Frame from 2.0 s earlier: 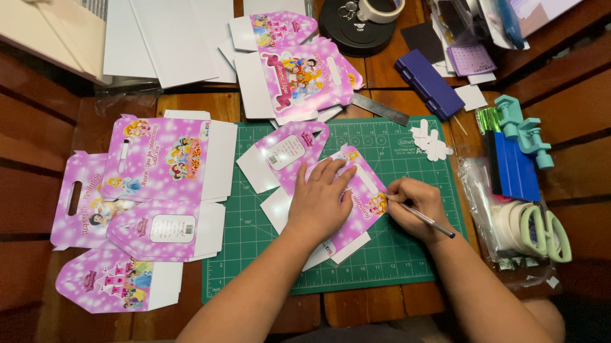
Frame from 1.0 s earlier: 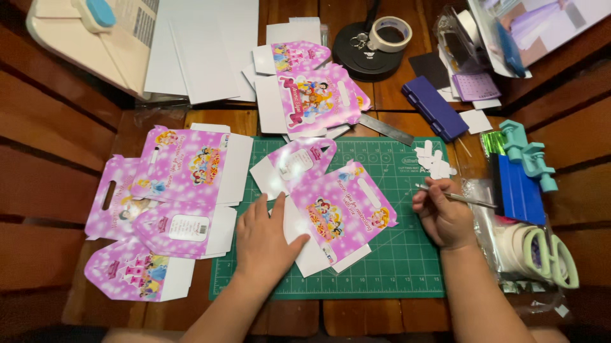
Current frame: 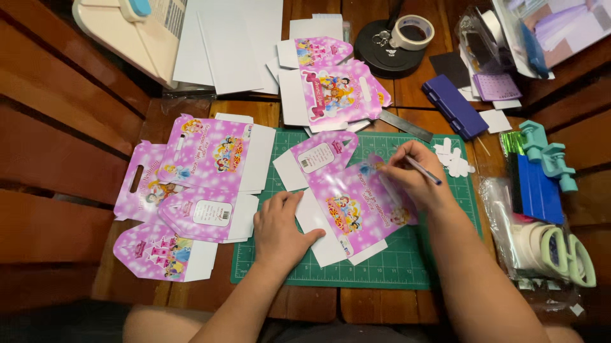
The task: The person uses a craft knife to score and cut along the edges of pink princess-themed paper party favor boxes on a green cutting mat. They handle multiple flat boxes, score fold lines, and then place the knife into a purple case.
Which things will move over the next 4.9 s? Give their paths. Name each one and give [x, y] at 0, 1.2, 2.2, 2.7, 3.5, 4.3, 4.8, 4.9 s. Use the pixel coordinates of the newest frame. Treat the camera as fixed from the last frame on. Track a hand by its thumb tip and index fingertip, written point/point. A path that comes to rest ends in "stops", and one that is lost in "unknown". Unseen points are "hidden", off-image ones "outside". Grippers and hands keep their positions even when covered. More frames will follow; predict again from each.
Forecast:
pink princess flat paper box: [340, 195] [355, 143] [351, 140] stops
silver craft knife: [421, 169] [416, 190] [441, 186] [410, 191] [418, 198] [407, 206] stops
left hand: [322, 235]/[301, 195] [348, 189]/[346, 175] [354, 198]/[352, 190] [351, 201]/[352, 190] [371, 202]/[370, 194] stops
right hand: [374, 168]/[391, 161] [396, 168]/[411, 172] [416, 174]/[418, 168] [379, 184]/[382, 180] [388, 186]/[394, 186] [382, 190]/[384, 189] stops

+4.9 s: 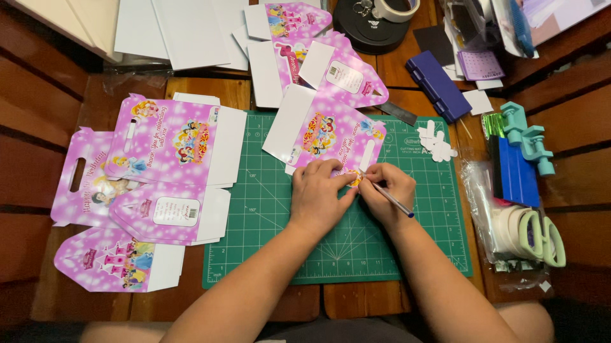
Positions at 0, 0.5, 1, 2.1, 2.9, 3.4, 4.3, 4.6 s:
silver craft knife: [389, 196] [392, 196] [396, 195] [404, 191] [408, 185] [389, 151] [364, 203] [362, 204]
left hand: [353, 191]/[354, 179] [353, 191]/[354, 179] [354, 191]/[354, 180] [353, 190]/[355, 178] [353, 191]/[355, 179] [332, 177]/[334, 169] [316, 182]/[319, 175] [316, 182]/[319, 174]
right hand: [366, 177]/[368, 179] [367, 179]/[368, 179] [368, 181]/[370, 181] [370, 181]/[378, 183] [375, 181]/[380, 181] [357, 145]/[367, 144] [331, 189]/[335, 188] [331, 190]/[335, 189]

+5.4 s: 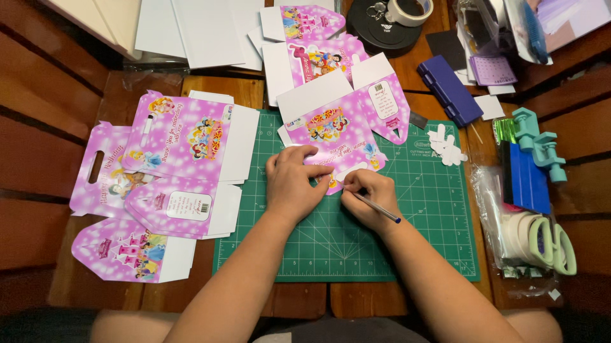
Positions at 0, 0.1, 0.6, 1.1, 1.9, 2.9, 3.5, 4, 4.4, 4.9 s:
pink princess flat paper box: [346, 123] [346, 123] [345, 122] [345, 121] [344, 121] [346, 120] [356, 133] stops
silver craft knife: [372, 204] [374, 203] [377, 200] [380, 193] [381, 187] [384, 179] [371, 182] [360, 195] [358, 197] [360, 192]
left hand: [327, 180]/[330, 173] [327, 180]/[330, 173] [326, 180]/[329, 173] [326, 180]/[330, 172] [326, 180]/[329, 172] [327, 182]/[329, 172] [308, 167]/[308, 161] stops
right hand: [345, 190]/[348, 191] [345, 191]/[350, 192] [345, 191]/[353, 193] [346, 190]/[355, 190] [351, 189]/[357, 188] [353, 187]/[354, 184] [334, 178]/[343, 175] [326, 189]/[328, 185] [324, 189]/[328, 186] [326, 187]/[334, 187]

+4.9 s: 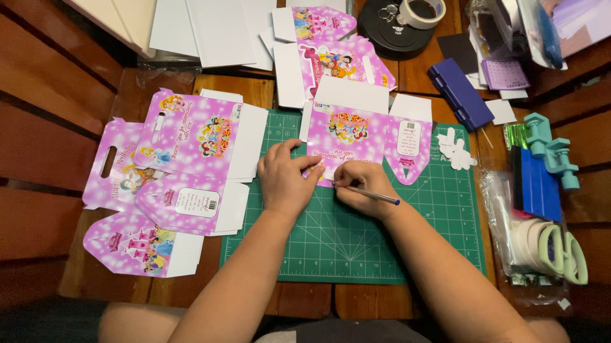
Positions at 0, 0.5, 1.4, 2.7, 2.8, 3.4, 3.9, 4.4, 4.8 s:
pink princess flat paper box: [365, 134] [364, 134] [364, 133] [375, 148] [375, 147] [367, 163] [381, 166] stops
silver craft knife: [368, 194] [370, 190] [370, 189] [395, 176] [395, 176] [406, 176] [401, 193] [411, 199] [384, 177]
left hand: [320, 171]/[318, 161] [320, 171]/[318, 161] [320, 171]/[318, 161] [324, 164]/[316, 151] [325, 165]/[317, 152] [317, 153]/[319, 147] [339, 126]/[332, 115] [329, 172]/[334, 157] [331, 177]/[335, 160]
right hand: [334, 188]/[342, 189] [337, 189]/[346, 189] [339, 189]/[347, 189] [366, 157]/[375, 161] [367, 157]/[376, 161] [374, 162]/[385, 164] [366, 173]/[375, 174] [379, 179]/[387, 182] [348, 172]/[354, 167]

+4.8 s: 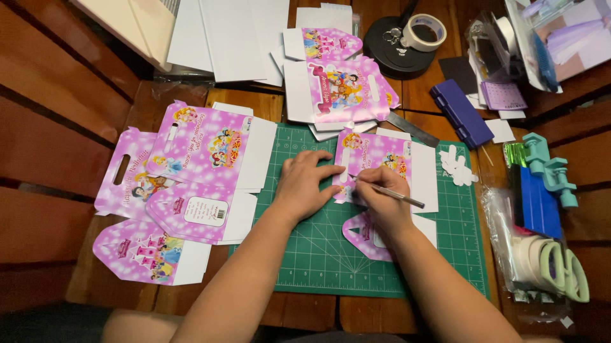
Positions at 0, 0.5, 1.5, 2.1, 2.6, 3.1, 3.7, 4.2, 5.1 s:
pink princess flat paper box: [386, 184] [385, 187] [385, 186] [385, 186] [385, 186] [385, 186] [386, 185] [366, 215] [362, 221]
silver craft knife: [389, 191] [375, 202] [371, 205] [377, 201] [378, 201] [381, 195] [382, 195] [398, 199] [376, 200]
right hand: [353, 185]/[359, 181] [347, 191]/[349, 187] [348, 191]/[349, 190] [349, 191]/[351, 191] [349, 192]/[355, 194] [352, 193]/[358, 193] [355, 193]/[359, 192] [364, 183]/[373, 184] [352, 186]/[353, 184]

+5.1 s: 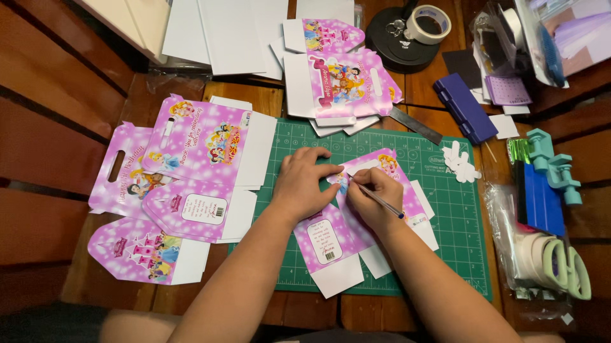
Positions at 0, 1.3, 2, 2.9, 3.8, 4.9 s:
silver craft knife: [377, 197] [380, 198] [386, 192] [389, 187] [390, 186] [392, 181]
right hand: [353, 183]/[354, 181] [354, 185]/[355, 185] [356, 185]/[361, 184] [359, 185]/[363, 184] [362, 185]/[367, 184] [363, 182]/[369, 181]

